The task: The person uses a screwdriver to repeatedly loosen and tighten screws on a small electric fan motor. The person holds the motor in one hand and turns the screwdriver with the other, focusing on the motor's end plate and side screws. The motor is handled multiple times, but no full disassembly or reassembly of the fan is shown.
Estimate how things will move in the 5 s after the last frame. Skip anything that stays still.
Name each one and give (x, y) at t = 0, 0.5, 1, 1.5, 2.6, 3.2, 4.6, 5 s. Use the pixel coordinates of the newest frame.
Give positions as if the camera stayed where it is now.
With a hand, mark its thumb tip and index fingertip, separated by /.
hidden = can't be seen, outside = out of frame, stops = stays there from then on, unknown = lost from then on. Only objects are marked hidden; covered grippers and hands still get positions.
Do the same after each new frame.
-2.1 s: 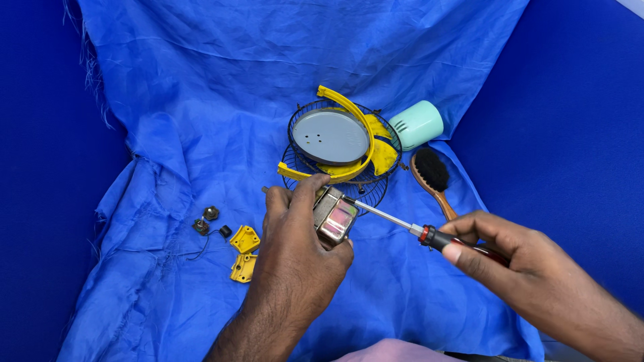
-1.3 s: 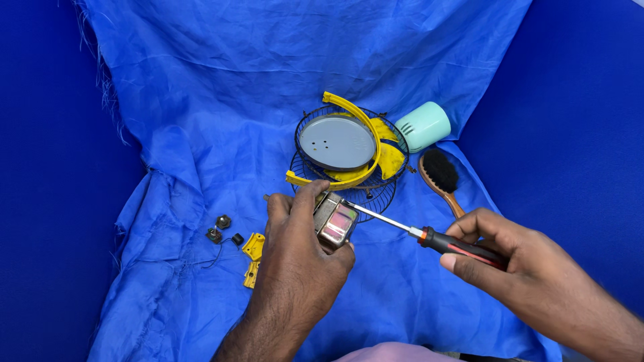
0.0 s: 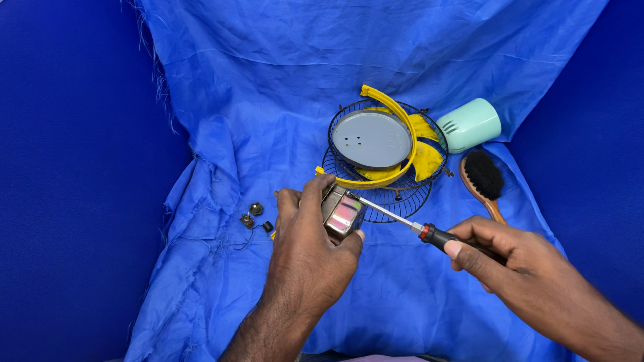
small metal fan motor: (339, 211) (335, 212) (334, 213) (335, 209) (355, 198) (355, 198) (355, 198) (362, 199)
screwdriver with black and red handle: (433, 235) (428, 241) (425, 244) (422, 241) (439, 237) (440, 236) (442, 233) (450, 227)
left hand: (357, 239)/(326, 174) (350, 240)/(326, 170) (347, 240)/(327, 172) (347, 235)/(325, 168) (364, 225)/(348, 160) (364, 224)/(348, 158) (366, 224)/(349, 159) (380, 221)/(355, 163)
right hand: (448, 256)/(452, 253) (442, 264)/(444, 256) (438, 264)/(447, 262) (435, 271)/(441, 257) (449, 269)/(463, 248) (454, 265)/(456, 247) (450, 264)/(462, 243) (467, 256)/(478, 224)

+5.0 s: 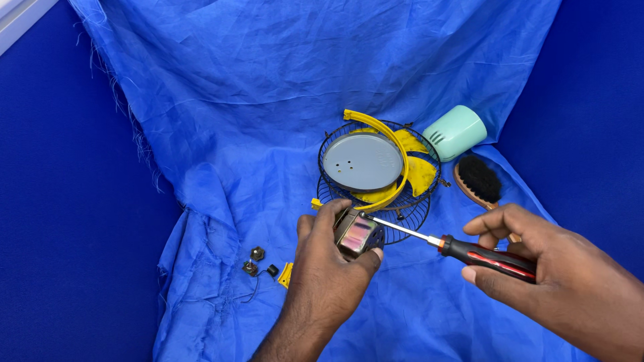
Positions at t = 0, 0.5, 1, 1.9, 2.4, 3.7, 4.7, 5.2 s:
small metal fan motor: (356, 234) (372, 269) (388, 269) (377, 279) (379, 275) (360, 276) stops
screwdriver with black and red handle: (451, 246) (454, 214) (463, 187) (447, 214) (450, 204) (423, 210) stops
left hand: (377, 254)/(344, 198) (387, 256)/(362, 235) (395, 250)/(376, 235) (382, 258)/(369, 248) (385, 256)/(368, 242) (370, 260)/(345, 240) stops
right hand: (473, 274)/(477, 239) (504, 226)/(511, 176) (514, 180)/(540, 116) (467, 217)/(530, 169) (479, 207)/(544, 163) (464, 213)/(521, 170) (464, 223)/(530, 184) (459, 222)/(519, 182)

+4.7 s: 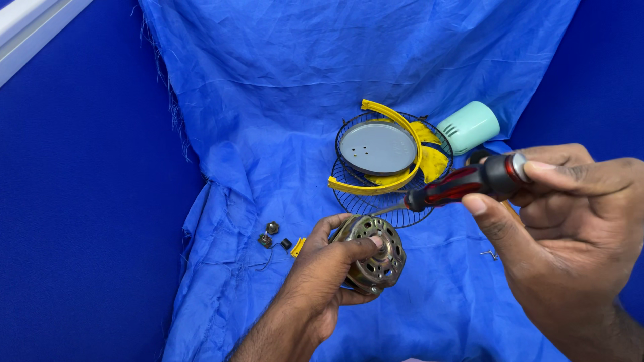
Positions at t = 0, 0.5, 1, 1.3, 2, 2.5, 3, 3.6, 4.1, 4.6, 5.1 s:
screwdriver with black and red handle: (437, 194) (437, 189) (435, 187) (441, 189) (447, 191) (447, 190) (449, 190) (451, 189) (458, 193) stops
left hand: (379, 237)/(358, 221) (380, 237)/(361, 220) (382, 236)/(361, 220) (382, 236)/(362, 219) (386, 238)/(365, 219) (388, 235)/(370, 219) (391, 236)/(368, 217) (389, 235)/(371, 218) (392, 240)/(371, 218) stops
right hand: (477, 203)/(548, 164) (472, 200)/(536, 161) (474, 198)/(539, 165) (486, 201)/(546, 157) (488, 201)/(546, 159) (479, 197)/(542, 152) (491, 195)/(551, 152) (488, 198)/(558, 155) (492, 199)/(563, 153) (491, 197)/(568, 153) (506, 193)/(573, 155)

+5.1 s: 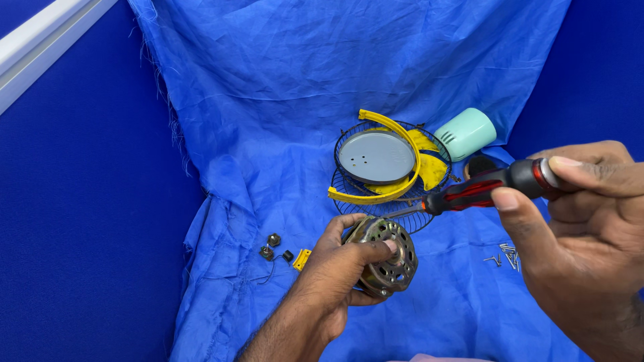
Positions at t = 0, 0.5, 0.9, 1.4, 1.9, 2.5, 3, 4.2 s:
small metal fan motor: (381, 256) (382, 256) (378, 254) (380, 255) (381, 254) (376, 255) (336, 207) (361, 189)
screwdriver with black and red handle: (455, 198) (451, 189) (453, 196) (455, 195) (450, 196) (452, 195) (436, 212) (460, 241)
left hand: (395, 244)/(371, 224) (397, 244)/(372, 224) (393, 242)/(365, 222) (396, 245)/(370, 225) (395, 243)/(368, 223) (390, 245)/(366, 223) (354, 232)/(321, 171) (372, 220)/(344, 150)
right hand: (502, 197)/(564, 158) (488, 201)/(547, 150) (491, 205)/(556, 165) (516, 189)/(559, 165) (487, 211)/(540, 168) (488, 200)/(536, 155) (457, 235)/(464, 202) (480, 255)/(471, 261)

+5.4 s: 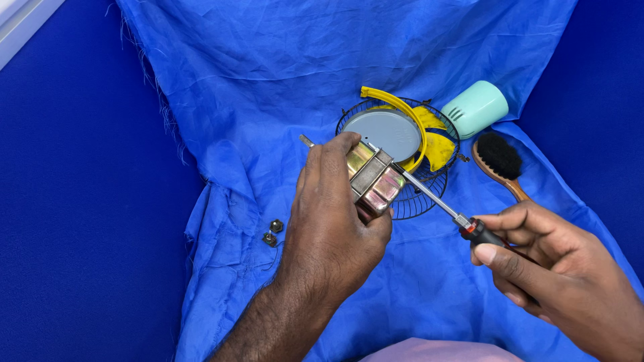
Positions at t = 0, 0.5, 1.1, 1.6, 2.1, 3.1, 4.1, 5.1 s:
small metal fan motor: (372, 178) (370, 181) (361, 206) (359, 246) stops
screwdriver with black and red handle: (473, 230) (475, 234) (456, 235) (479, 272) (411, 254) (427, 262) (555, 246) (515, 235)
left hand: (379, 205)/(351, 135) (374, 209)/(351, 140) (378, 234)/(336, 169) (377, 259)/(336, 225) (383, 262)/(343, 236) (347, 258)/(343, 257) (471, 243)/(459, 240) (493, 240)/(483, 244)
right hand: (484, 253)/(479, 230) (500, 237)/(481, 247) (456, 253)/(456, 240) (454, 291)/(477, 304) (397, 276)/(386, 252) (405, 270)/(407, 271) (526, 251)/(528, 251) (501, 242)/(509, 246)

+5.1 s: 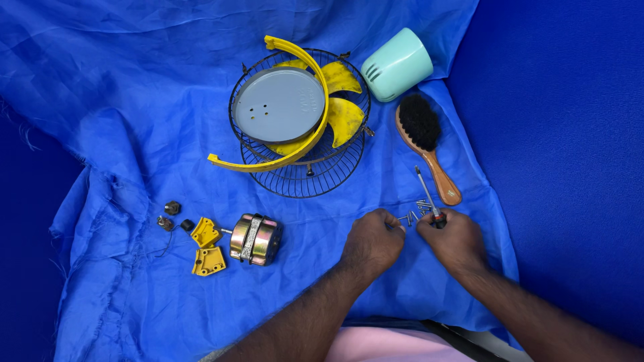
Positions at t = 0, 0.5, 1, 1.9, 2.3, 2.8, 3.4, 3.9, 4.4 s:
screwdriver with black and red handle: (437, 214) (424, 214) (459, 213) (443, 208) (403, 209) (332, 227) (297, 220) (296, 214) (295, 210)
small silver screw: hidden hidden hidden (409, 209) (366, 218) (305, 230) (273, 224) stops
left hand: (402, 231)/(396, 230) (405, 215)/(401, 220) (415, 220)/(420, 212) (404, 211)/(408, 218) (368, 218)/(371, 224) (276, 241)/(283, 240) (213, 241)/(223, 234) (219, 227)/(227, 226) (234, 218)/(243, 218)
right hand: (420, 223)/(429, 225) (406, 219)/(405, 217) (444, 208)/(437, 211) (428, 206)/(422, 209) (386, 208)/(381, 212) (306, 237)/(313, 233) (278, 227)/(282, 225) (280, 226)/(286, 219) (277, 222)/(285, 215)

